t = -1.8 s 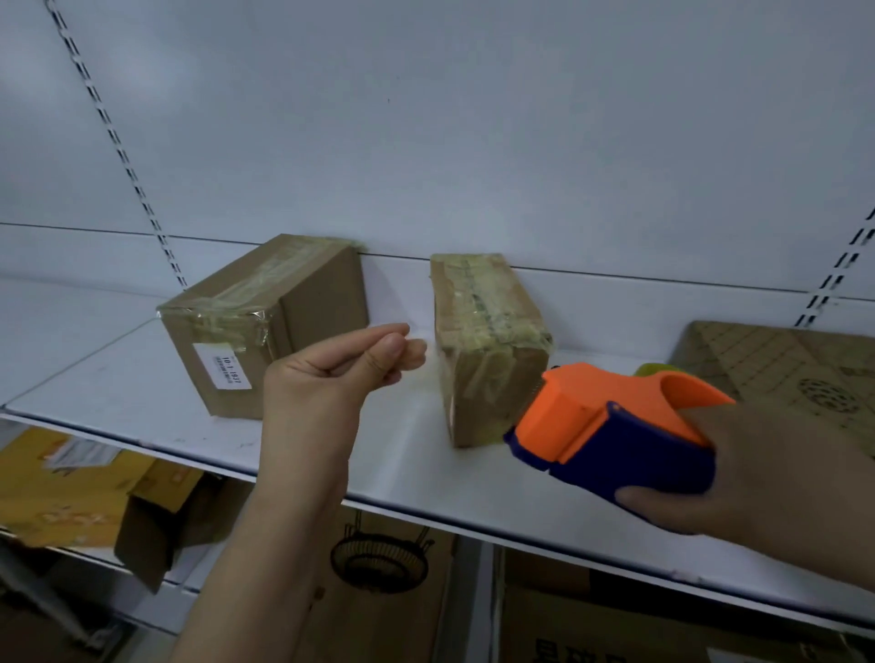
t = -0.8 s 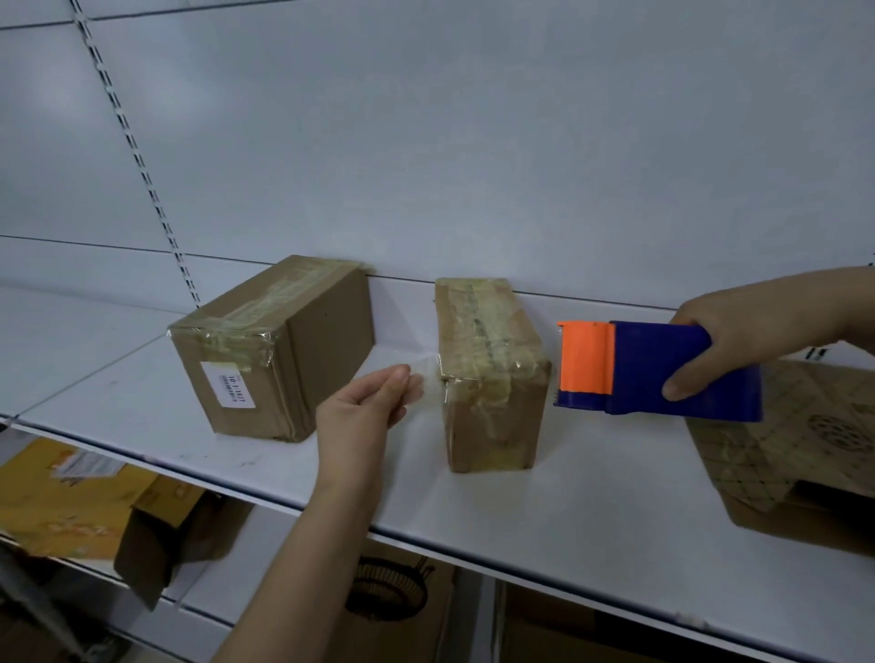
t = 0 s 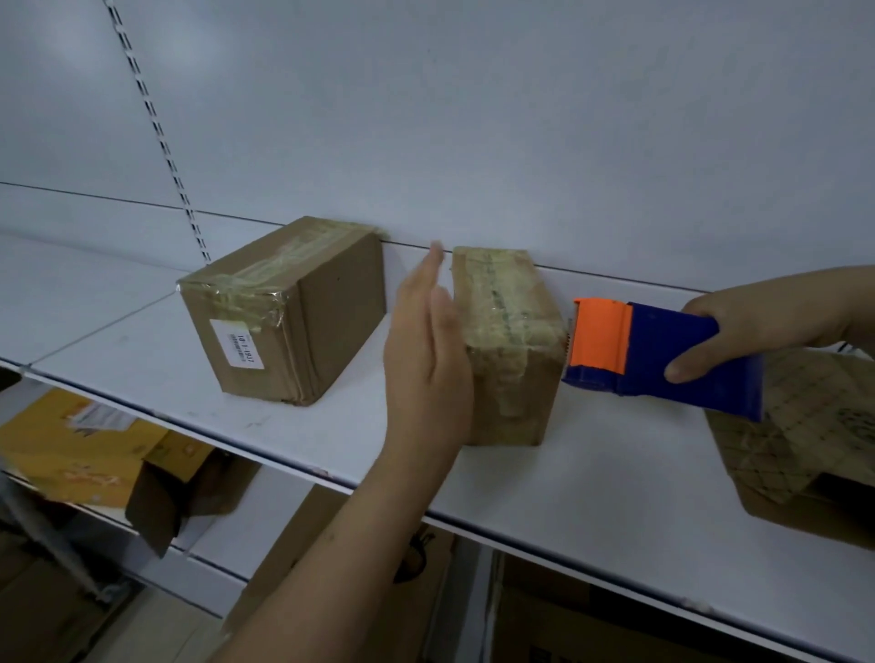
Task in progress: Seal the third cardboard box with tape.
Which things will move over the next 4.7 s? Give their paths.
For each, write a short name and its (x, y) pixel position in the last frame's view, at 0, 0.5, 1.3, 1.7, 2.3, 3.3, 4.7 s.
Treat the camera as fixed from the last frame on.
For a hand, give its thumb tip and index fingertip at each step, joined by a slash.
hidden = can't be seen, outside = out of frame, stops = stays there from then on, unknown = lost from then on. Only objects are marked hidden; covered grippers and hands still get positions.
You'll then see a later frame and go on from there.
blue and orange tape dispenser: (660, 355) (642, 364) (635, 381) (673, 383) (675, 377) (636, 416) outside
left hand: (439, 291)/(443, 251) (511, 369)/(526, 297) (503, 290)/(516, 283) (499, 292)/(521, 268) (554, 302)/(537, 263) (516, 337)/(505, 315) (395, 508)/(417, 512)
right hand: (680, 387)/(663, 381) (644, 387)/(650, 395) (615, 394)/(635, 407) (657, 406)/(671, 401) (618, 382)/(696, 389) (593, 430)/(682, 468) (542, 641)/outside

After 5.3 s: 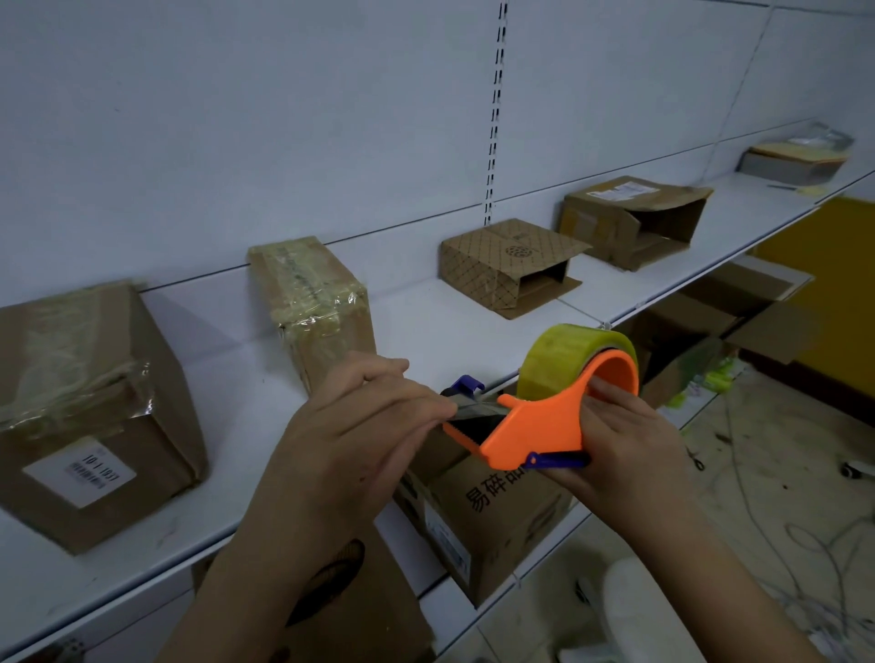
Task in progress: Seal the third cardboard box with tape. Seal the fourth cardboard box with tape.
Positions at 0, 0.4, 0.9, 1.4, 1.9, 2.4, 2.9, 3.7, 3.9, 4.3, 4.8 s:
blue and orange tape dispenser: (547, 405) (564, 389) (514, 393) (520, 398) (589, 398) (642, 349) (673, 274) (658, 251) (651, 240) (654, 217) (664, 210)
diamond-patterned cardboard box: (511, 267) (511, 267) (511, 267) (511, 267) (511, 267) (511, 267) (530, 259) (528, 261) (540, 260) (541, 233) (539, 241)
left hand: (420, 407)/(441, 395) (403, 412)/(423, 400) (519, 458)/(506, 399) (525, 498)/(510, 416) (500, 497)/(503, 425) (508, 327)/(501, 287) (507, 286)/(502, 254) (473, 255)/(480, 248) (492, 249)/(492, 250) (497, 215)/(490, 227) (484, 213)/(506, 187)
right hand: (527, 450)/(562, 404) (537, 424)/(585, 429) (519, 400)/(499, 442) (516, 392)/(495, 409) (601, 374)/(582, 412) (651, 328)/(636, 366) (662, 268)/(688, 296) (640, 276)/(664, 264) (631, 266)/(655, 252) (634, 235)/(666, 243) (667, 207)/(657, 241)

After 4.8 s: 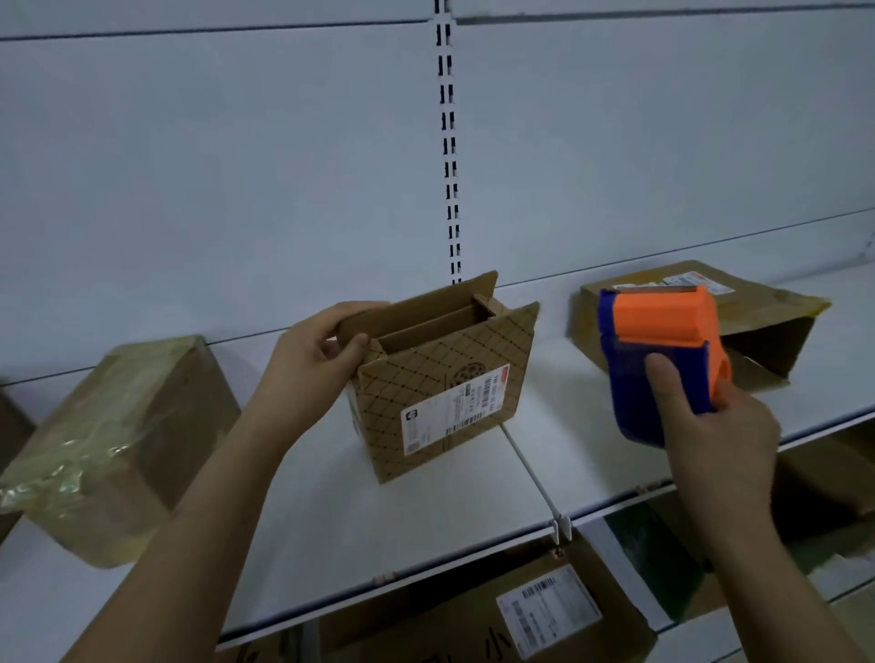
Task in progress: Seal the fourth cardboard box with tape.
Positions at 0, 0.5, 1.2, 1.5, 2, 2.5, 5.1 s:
blue and orange tape dispenser: (662, 361) (541, 340) (524, 368) (544, 376) (560, 392) (564, 393) (396, 262)
diamond-patterned cardboard box: (440, 383) (428, 388) (427, 400) (430, 410) (442, 422) (417, 387) (409, 404)
left hand: (366, 335)/(393, 303) (374, 346)/(400, 322) (471, 266)/(448, 254) (466, 328)/(476, 295) (494, 379)/(472, 302) (465, 364)/(446, 337) (332, 334)/(315, 302)
right hand: (654, 364)/(659, 405) (538, 326)/(557, 365) (530, 339)/(534, 391) (556, 345)/(548, 388) (570, 365)/(553, 408) (574, 368)/(554, 408) (334, 207)/(373, 265)

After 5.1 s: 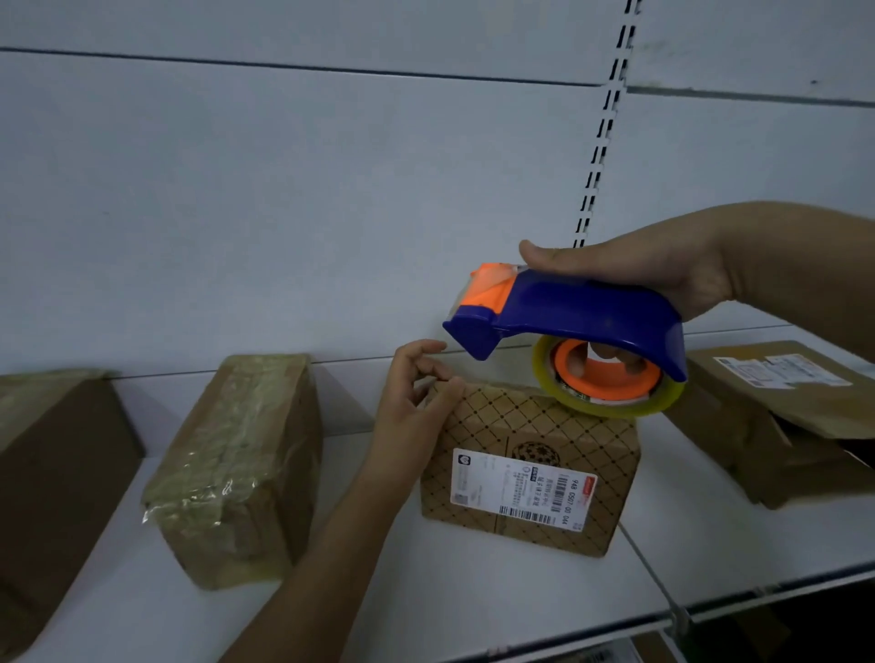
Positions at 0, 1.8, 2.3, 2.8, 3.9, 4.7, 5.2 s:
blue and orange tape dispenser: (574, 332) (545, 363) (546, 365) (547, 368) (717, 391) (846, 427) (814, 478)
left hand: (459, 379)/(448, 346) (414, 403)/(422, 407) unknown
right hand: (524, 270)/(538, 327) (541, 308)/(543, 348) unknown

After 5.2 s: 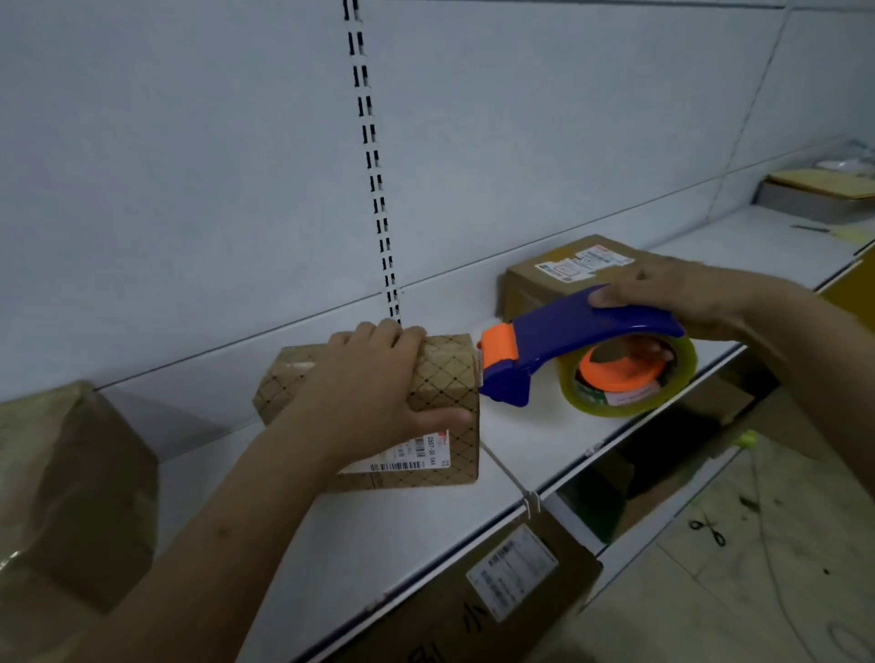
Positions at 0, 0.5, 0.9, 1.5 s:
blue and orange tape dispenser: (591, 350) (580, 385) (575, 419) (581, 406)
left hand: (472, 411)/(427, 332) (441, 342)/(424, 351) (448, 323)/(431, 352) (448, 317)/(427, 353)
right hand: (571, 303)/(588, 322) (556, 345)/(575, 363) (542, 381)/(562, 412) (530, 384)/(582, 405)

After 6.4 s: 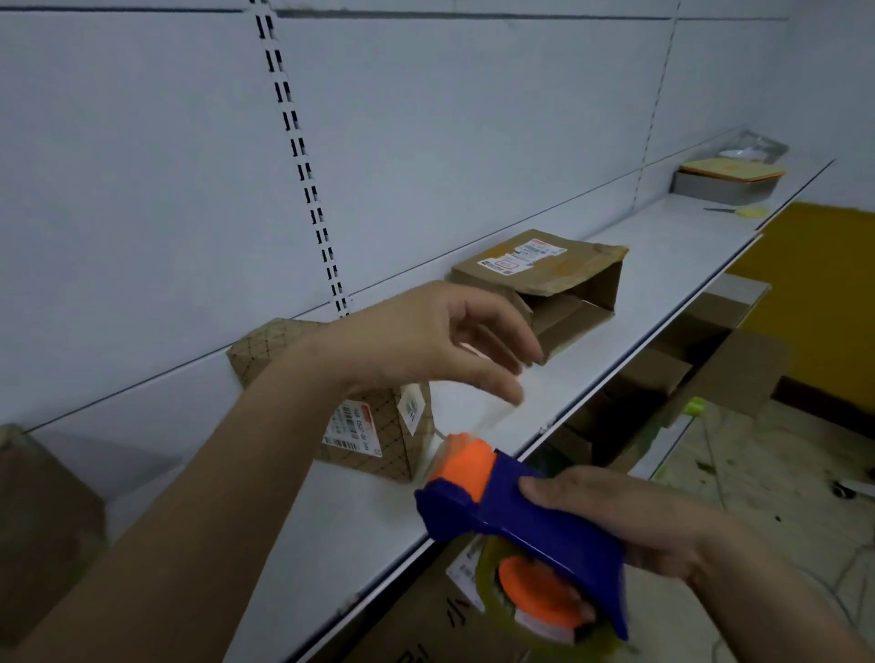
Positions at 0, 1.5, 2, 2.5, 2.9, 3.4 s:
blue and orange tape dispenser: (530, 540) (505, 522) (508, 531) (537, 516) (555, 478) (532, 477)
left hand: (520, 392)/(534, 355) (526, 491)/(560, 419) unknown
right hand: (516, 498)/(515, 533) (508, 508)/(514, 516) (513, 524)/(512, 520) (529, 510)/(540, 507) (526, 466)/(563, 482) (509, 471)/(551, 487)

